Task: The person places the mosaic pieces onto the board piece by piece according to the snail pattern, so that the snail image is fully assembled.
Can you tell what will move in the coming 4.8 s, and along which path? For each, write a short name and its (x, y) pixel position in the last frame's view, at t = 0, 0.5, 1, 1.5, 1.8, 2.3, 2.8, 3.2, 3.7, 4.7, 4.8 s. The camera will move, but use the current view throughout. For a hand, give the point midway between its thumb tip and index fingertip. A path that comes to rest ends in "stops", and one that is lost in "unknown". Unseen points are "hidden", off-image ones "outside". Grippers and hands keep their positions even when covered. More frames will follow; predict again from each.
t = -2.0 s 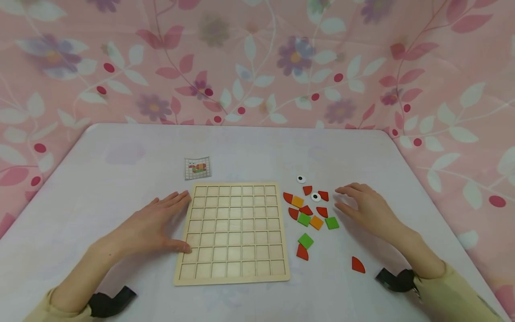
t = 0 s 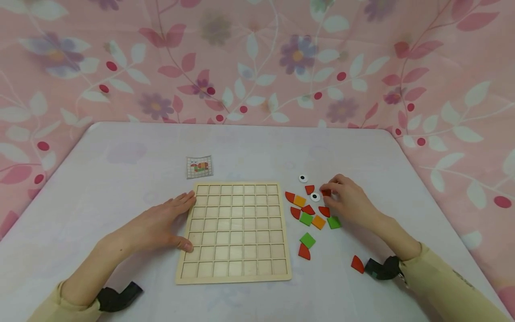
red quarter-circle tile: (326, 191) (326, 191) (323, 190) (314, 190) (301, 195) (275, 208) (264, 209) stops
red quarter-circle tile: (357, 264) (357, 264) (355, 264) (350, 263) (345, 260) stops
right hand: (322, 196) (325, 194) (320, 194) (311, 196) (294, 203) (270, 213) (259, 215) (256, 214) (257, 213) (284, 215) (287, 216)

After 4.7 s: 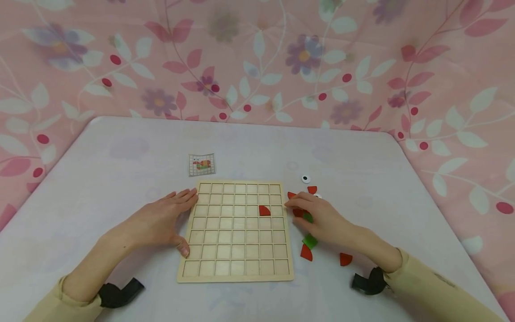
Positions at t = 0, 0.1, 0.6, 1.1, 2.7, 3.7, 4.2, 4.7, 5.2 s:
red quarter-circle tile: (298, 213) (298, 213) (298, 213) (300, 213) (294, 213) (269, 224) (262, 223) stops
right hand: (287, 216) (290, 217) (297, 217) (298, 217) (290, 218) (265, 229) (261, 226) (261, 226) (266, 217)

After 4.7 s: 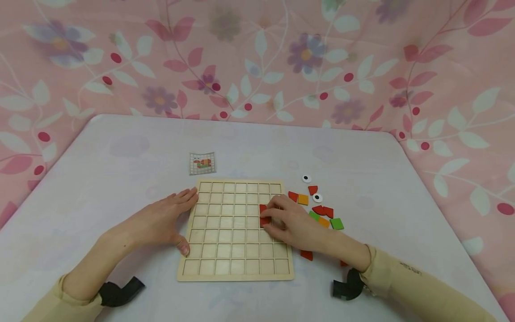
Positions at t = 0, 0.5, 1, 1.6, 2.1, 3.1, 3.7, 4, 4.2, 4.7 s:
orange square tile: (303, 199) (303, 199) (303, 199) (303, 199) (302, 201) (275, 211) (262, 211) (256, 210) (254, 209) (252, 209)
right hand: (261, 226) (266, 217) (275, 216) (301, 202) (303, 203) (276, 214) (261, 214) (256, 212) stops

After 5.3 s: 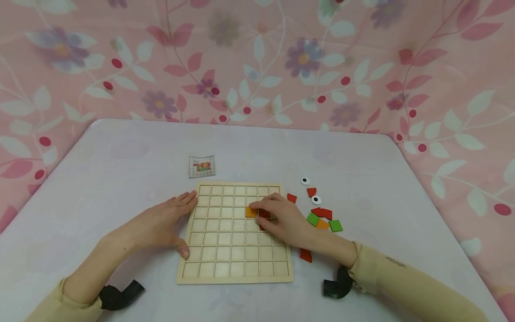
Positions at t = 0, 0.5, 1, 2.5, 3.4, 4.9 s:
orange square tile: (323, 224) (323, 224) hidden (302, 224) (258, 226) (252, 224)
right hand: (251, 215) (254, 214) (293, 219) (303, 226) (259, 228) (254, 226)

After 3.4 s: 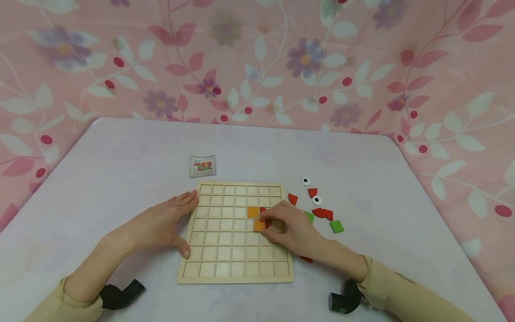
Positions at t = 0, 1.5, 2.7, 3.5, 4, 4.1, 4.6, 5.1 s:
red quarter-circle tile: (293, 199) (293, 199) (293, 199) (291, 198) (290, 198) (290, 198) (288, 202) (267, 213)
right hand: (260, 228) (255, 226) (302, 205) (293, 201) (290, 200) (290, 201) (288, 203) (267, 215)

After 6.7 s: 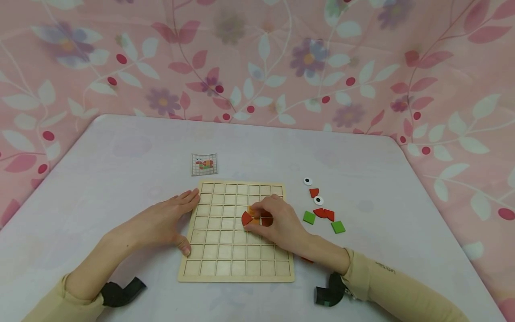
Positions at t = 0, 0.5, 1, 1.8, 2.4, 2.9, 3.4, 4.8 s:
red quarter-circle tile: (314, 192) (314, 192) (314, 192) (314, 192) (314, 192) (314, 192) (314, 192) (303, 200)
right hand: (246, 221) (242, 217) (241, 211) (239, 215) (243, 211) (266, 206) (311, 193) (302, 203)

